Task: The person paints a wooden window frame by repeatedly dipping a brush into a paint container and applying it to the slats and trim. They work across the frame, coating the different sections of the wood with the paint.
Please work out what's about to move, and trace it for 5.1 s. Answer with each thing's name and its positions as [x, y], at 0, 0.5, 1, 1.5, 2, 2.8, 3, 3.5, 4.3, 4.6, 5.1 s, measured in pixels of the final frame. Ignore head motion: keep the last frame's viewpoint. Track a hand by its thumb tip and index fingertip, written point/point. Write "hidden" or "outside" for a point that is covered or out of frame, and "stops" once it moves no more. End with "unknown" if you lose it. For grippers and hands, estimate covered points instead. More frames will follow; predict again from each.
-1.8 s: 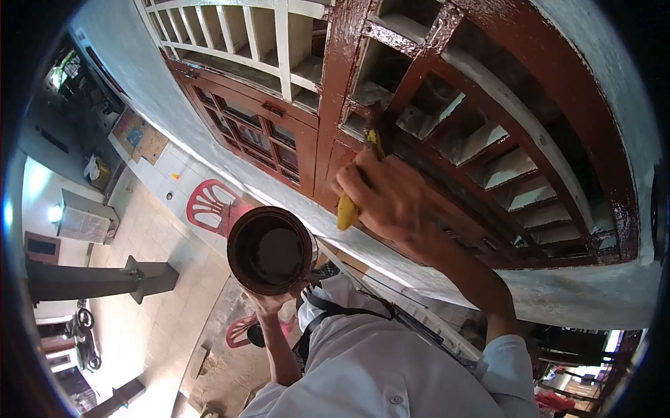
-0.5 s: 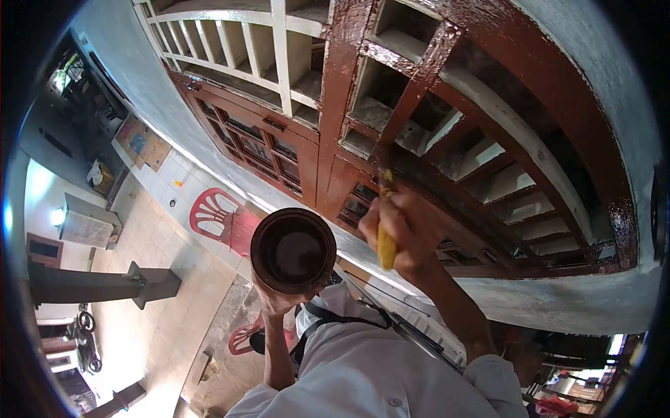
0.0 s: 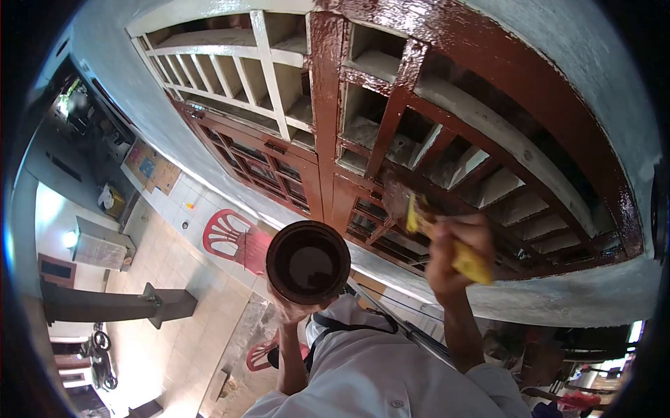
open can of brown paint: [308, 262] [392, 270] [452, 292] [467, 304] [475, 314] [481, 313] [475, 314] [488, 313] [500, 307] [499, 305] [478, 294]
yellow-handled paintbrush: [432, 227] [495, 289] [507, 309] [508, 320] [516, 329] [521, 331] [517, 329] [536, 343] [543, 346] [542, 340] [530, 318]
left hand: [330, 301]/[287, 259] [393, 307]/[369, 241] [440, 322]/[444, 253] [452, 332]/[469, 266] [455, 338]/[478, 277] [461, 338]/[486, 276] [457, 335]/[477, 275] [474, 334]/[495, 279] [480, 338]/[506, 278] [480, 335]/[503, 270] [459, 326]/[469, 253]
right hand: [438, 229]/[445, 228] [530, 282]/[527, 281] [513, 305]/[518, 307] [507, 318]/[514, 318] [512, 329]/[522, 329] [526, 328]/[529, 330] [522, 325]/[526, 327] [551, 345]/[548, 348] [559, 356]/[556, 359] [559, 348]/[554, 347] [546, 323]/[541, 315]

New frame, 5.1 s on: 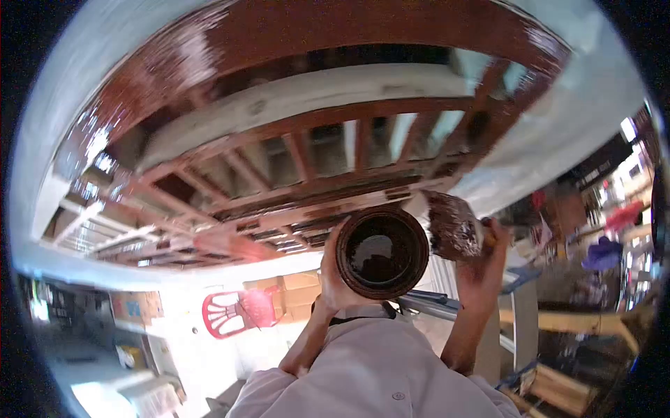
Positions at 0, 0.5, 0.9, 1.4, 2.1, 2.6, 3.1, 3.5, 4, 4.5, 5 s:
open can of brown paint: [381, 253] [255, 306] hidden hidden hidden hidden hidden [238, 328] [247, 311] [244, 303] [243, 296]
yellow-handled paintbrush: [471, 233] [299, 258] [207, 271] [197, 270] [195, 272] [196, 271] [188, 276] [195, 299] [222, 310] [232, 289] [238, 250]
left hand: [387, 294]/[337, 223] [295, 330]/[233, 313] unknown
right hand: [498, 226]/[485, 221] [318, 284]/[327, 262] [225, 287]/[207, 282] [212, 289]/[197, 284] [196, 286]/[187, 277] [196, 283]/[187, 277] [188, 280]/[183, 271] [185, 289]/[191, 276] [226, 314]/[225, 310] [226, 271]/[229, 264] [252, 230]/[251, 222]

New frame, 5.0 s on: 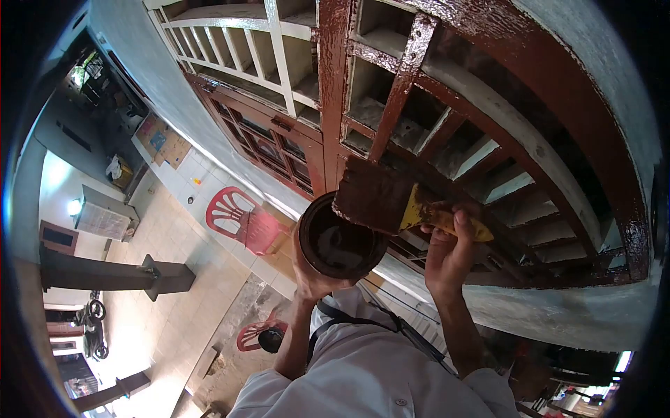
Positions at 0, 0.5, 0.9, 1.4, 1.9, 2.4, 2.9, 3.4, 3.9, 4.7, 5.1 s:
open can of brown paint: [342, 237] [342, 224] [312, 232] [287, 239] [286, 242] [285, 246] [286, 247] [286, 246] [297, 242] [307, 246] [345, 258]
yellow-handled paintbrush: [421, 211] [429, 205] [384, 143] [373, 147] [365, 174] [362, 162] [357, 179] [358, 183] [364, 189] [343, 222] [373, 244]
left hand: [359, 279]/[312, 217] [360, 267]/[311, 207] [339, 271]/[293, 227] [318, 273]/[275, 240] [317, 277]/[274, 246] [317, 283]/[274, 250] [318, 284]/[280, 253] [317, 280]/[283, 254] [320, 275]/[281, 242] [331, 275]/[293, 237] [358, 289]/[315, 238]
right hand: [458, 212]/[453, 203] [465, 225]/[462, 209] [377, 180]/[399, 166] [364, 177]/[377, 165] [362, 175]/[372, 167] [360, 174]/[366, 166] [354, 185]/[361, 177] [355, 192]/[362, 184] [362, 187]/[369, 181] [344, 203]/[345, 203] [364, 238]/[369, 236]

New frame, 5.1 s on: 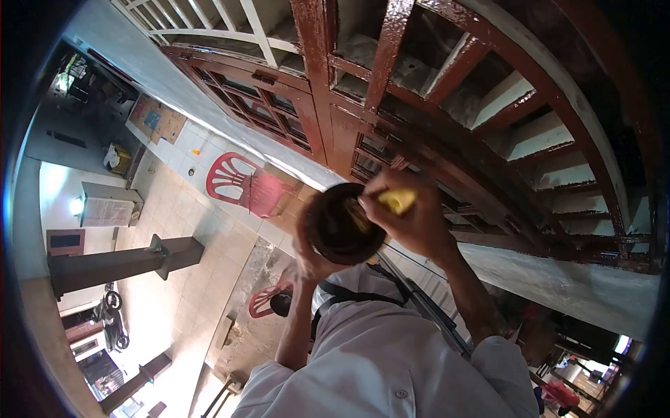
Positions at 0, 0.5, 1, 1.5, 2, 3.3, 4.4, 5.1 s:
open can of brown paint: [345, 224] [404, 252] [405, 249] [400, 244] [398, 239] [354, 210] [329, 212] [317, 213]
yellow-handled paintbrush: [375, 210] [430, 256] [436, 253] [456, 248] [448, 241] [449, 222] [361, 50] [371, 31]
left hand: [361, 259]/[309, 203] [403, 284]/[384, 217] [403, 282]/[382, 214] [400, 280]/[375, 210] [397, 269]/[368, 203] [372, 255]/[325, 184] [352, 256]/[296, 194] [342, 254]/[287, 198]
right hand: [363, 203]/[371, 200] [428, 252]/[432, 248] [441, 248]/[444, 247] [474, 237]/[476, 235] [468, 228]/[471, 224] [482, 215]/[485, 209] [364, 42]/[378, 28] [378, 42]/[391, 29]

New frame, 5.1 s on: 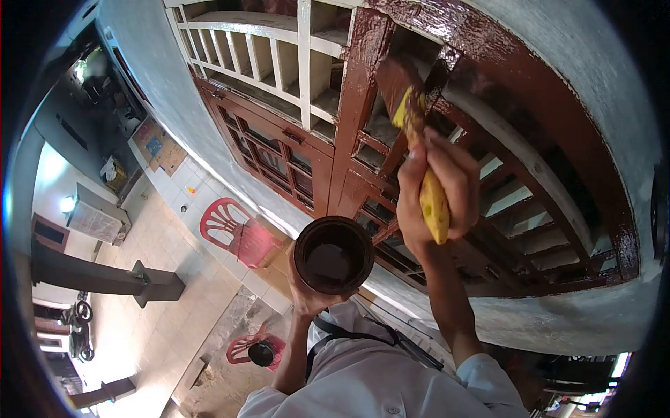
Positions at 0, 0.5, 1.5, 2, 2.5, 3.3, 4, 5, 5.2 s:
open can of brown paint: [333, 256] [330, 254] [318, 255] [316, 257] [315, 259] [307, 261] [308, 260] [288, 264] [287, 265]
yellow-handled paintbrush: [417, 138] [393, 145] [396, 151] [399, 162] [409, 138] [414, 143] [406, 154] [396, 177] [409, 158]
left hand: [351, 291]/[308, 241] [350, 291]/[306, 243] [343, 290]/[311, 247] [339, 292]/[295, 250] [339, 293]/[301, 253] [334, 292]/[294, 256] [334, 293]/[295, 258] [321, 298]/[282, 265] [321, 299]/[281, 266]
right hand: [418, 144]/[428, 140] [396, 159]/[403, 155] [394, 166]/[407, 159] [394, 175]/[409, 165] [397, 143]/[406, 136] [397, 149]/[408, 139] [387, 163]/[403, 149] [398, 179]/[407, 180] [407, 161]/[413, 165]

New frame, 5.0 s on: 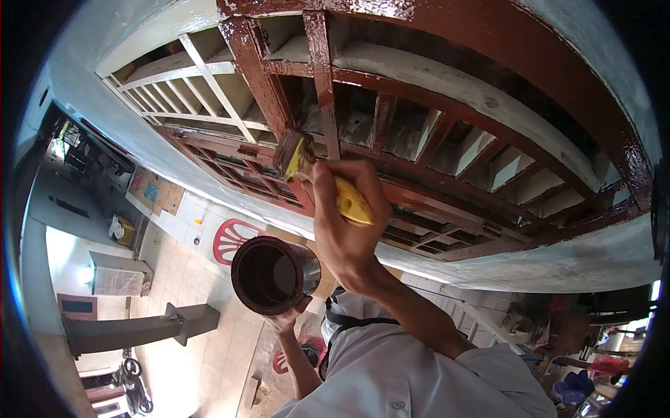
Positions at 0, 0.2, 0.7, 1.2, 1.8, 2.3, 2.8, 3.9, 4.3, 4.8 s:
yellow-handled paintbrush: [312, 172] [311, 149] [316, 154] [294, 160] [274, 154] [257, 109] [272, 96] [269, 28] [299, 70] [281, 94]
right hand: [315, 174]/[324, 172] [310, 154]/[318, 155] [317, 159]/[327, 157] [292, 169]/[298, 162] [270, 156]/[274, 153] [245, 114]/[264, 114] [266, 72]/[281, 83] outside/[279, 11] [293, 40]/[310, 53] [274, 72]/[294, 83]

